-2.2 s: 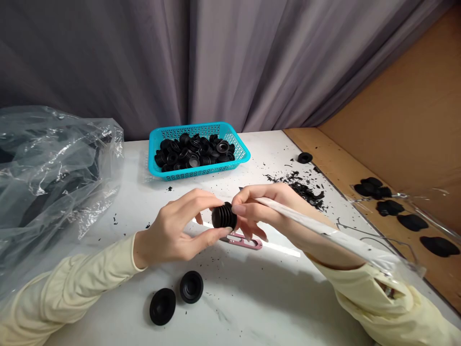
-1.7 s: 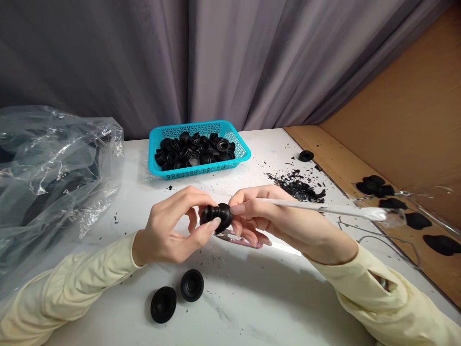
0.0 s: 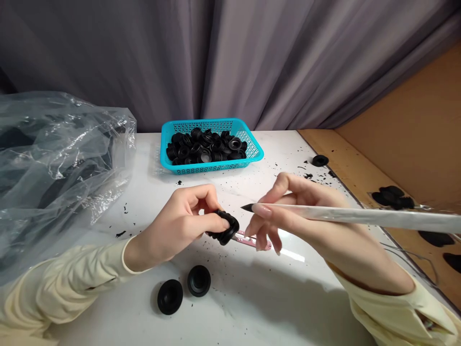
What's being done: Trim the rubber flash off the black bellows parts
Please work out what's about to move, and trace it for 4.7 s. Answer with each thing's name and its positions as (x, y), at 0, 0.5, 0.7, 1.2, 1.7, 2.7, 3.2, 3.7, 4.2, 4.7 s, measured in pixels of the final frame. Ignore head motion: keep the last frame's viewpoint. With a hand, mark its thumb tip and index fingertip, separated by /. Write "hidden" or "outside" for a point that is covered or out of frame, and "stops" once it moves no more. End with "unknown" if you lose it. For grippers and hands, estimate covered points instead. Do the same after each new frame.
long white-handled trimming knife: (346, 215) (330, 219) (331, 224) (325, 217) (326, 250) (329, 220) (318, 216) (320, 217) (329, 252) (325, 230)
right hand: (251, 204)/(274, 214) (242, 215)/(269, 235) (240, 218)/(266, 238) (239, 215)/(266, 233) (236, 221)/(240, 236) (240, 208)/(257, 228) (239, 211)/(265, 229) (238, 210)/(265, 230) (239, 219)/(242, 231) (237, 213)/(251, 232)

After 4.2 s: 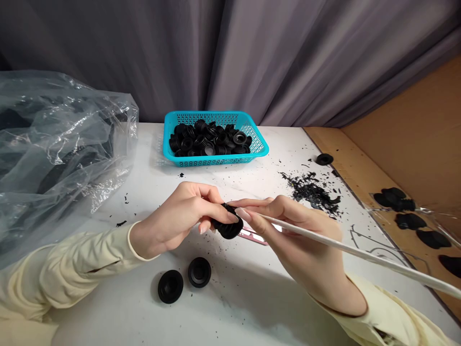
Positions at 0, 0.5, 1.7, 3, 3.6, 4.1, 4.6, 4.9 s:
long white-handled trimming knife: (339, 246) (337, 225) (335, 222) (376, 207) (367, 212) (358, 250) (364, 216) (363, 204)
right hand: (244, 211)/(247, 224) (244, 205)/(257, 225) (241, 209)/(258, 229) (260, 201)/(283, 227) (254, 207)/(281, 230) (249, 208)/(265, 233) (253, 200)/(283, 228) (260, 194)/(291, 221)

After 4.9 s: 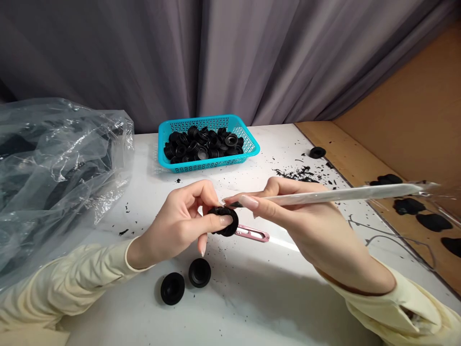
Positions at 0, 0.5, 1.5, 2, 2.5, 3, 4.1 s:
black rubber bellows: (225, 221) (226, 213) (223, 206) (223, 209) (221, 209) (224, 212) (223, 215)
long white-handled trimming knife: (328, 196) (309, 181) (283, 184) (344, 183) (357, 192) (363, 198) (355, 191)
left hand: (231, 217)/(209, 218) (228, 220)/(223, 209) (217, 206)/(223, 199) (217, 208)/(221, 204) (217, 208)/(220, 204) (220, 212)/(226, 210) (221, 212)/(227, 213)
right hand: (240, 195)/(273, 218) (247, 192)/(278, 207) (245, 188)/(254, 202) (259, 183)/(292, 208) (252, 193)/(287, 217) (255, 194)/(291, 219) (247, 200)/(281, 226)

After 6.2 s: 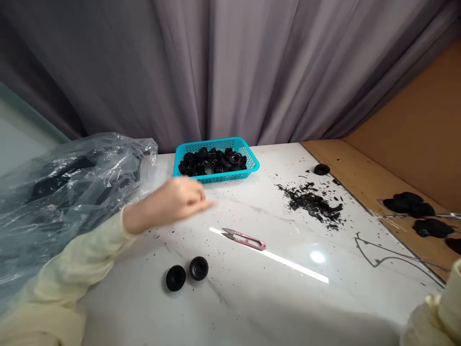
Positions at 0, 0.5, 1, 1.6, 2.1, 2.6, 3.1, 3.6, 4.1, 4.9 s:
black rubber bellows: (199, 268) (205, 267) (220, 224) (226, 219) (233, 229) (235, 228) (236, 228) (234, 230) (231, 239) (230, 248)
black rubber bellows: (176, 278) (188, 252) (200, 227) hidden hidden hidden hidden hidden hidden hidden
long white-handled trimming knife: hidden hidden hidden (268, 205) (277, 221) (277, 222) (273, 225) (269, 225) (287, 226) (285, 241)
left hand: (212, 202)/(195, 211) (201, 276)/(210, 261) (221, 226)/(223, 223) (222, 217)/(232, 213) (239, 239)/(233, 226) (238, 238)/(234, 225) (235, 236)/(235, 224) (233, 228)/(230, 231) (237, 238)/(225, 238) (238, 242)/(222, 248)

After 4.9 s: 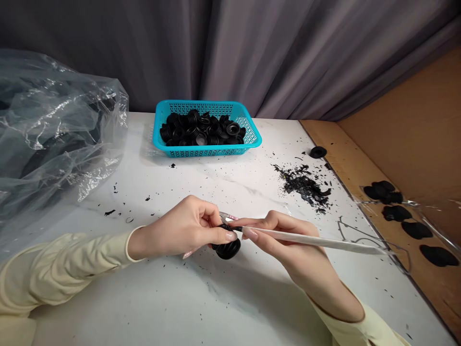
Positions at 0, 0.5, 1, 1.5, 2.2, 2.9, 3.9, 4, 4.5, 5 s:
black rubber bellows: (227, 243) (225, 244) (213, 214) (214, 216) (217, 221) (219, 220) (221, 222) (221, 220) (216, 209) (222, 205)
long white-handled trimming knife: (306, 239) (307, 241) (287, 232) (316, 195) (324, 210) (331, 199) (345, 209) (349, 216) (302, 183) (307, 177)
left hand: (236, 236)/(215, 241) (236, 236)/(216, 243) (223, 205)/(203, 214) (221, 207)/(201, 215) (222, 212)/(202, 223) (220, 215)/(208, 223) (221, 214)/(206, 224) (219, 211)/(205, 222) (214, 207)/(217, 213) (214, 203)/(225, 198)
right hand: (244, 228)/(257, 243) (241, 229)/(255, 244) (226, 203)/(218, 205) (238, 199)/(267, 214) (236, 207)/(265, 227) (240, 202)/(274, 219) (243, 208)/(273, 229) (243, 204)/(272, 225) (250, 194)/(282, 210) (252, 188)/(286, 204)

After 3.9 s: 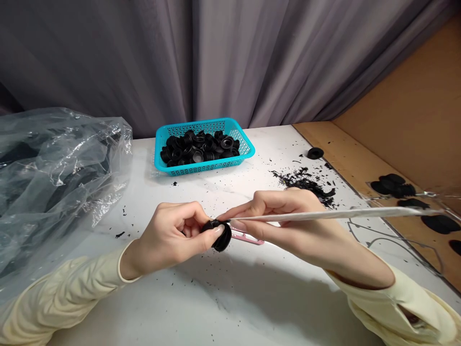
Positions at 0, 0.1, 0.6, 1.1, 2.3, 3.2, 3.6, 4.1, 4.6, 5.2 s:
black rubber bellows: (219, 235) (219, 234) (213, 224) (217, 220) (209, 230) (208, 233) (208, 232) (208, 233) (211, 234) (212, 234)
long white-handled trimming knife: (321, 215) (325, 221) (282, 194) (285, 188) (292, 192) (317, 214) (321, 232) (315, 216) (319, 220) (326, 235)
left hand: (218, 228)/(205, 239) (217, 226)/(204, 237) (212, 222)/(214, 227) (210, 218)/(218, 213) (207, 220)/(209, 230) (208, 224)/(210, 237) (208, 223)/(209, 237) (209, 224)/(208, 237) (212, 227)/(212, 236) (214, 229)/(212, 237)
right hand: (233, 222)/(262, 239) (234, 217)/(261, 236) (237, 209)/(270, 220) (239, 203)/(273, 215) (234, 207)/(259, 219) (229, 225)/(265, 241) (229, 225)/(254, 245) (229, 220)/(250, 239) (231, 223)/(258, 243) (233, 227)/(252, 246)

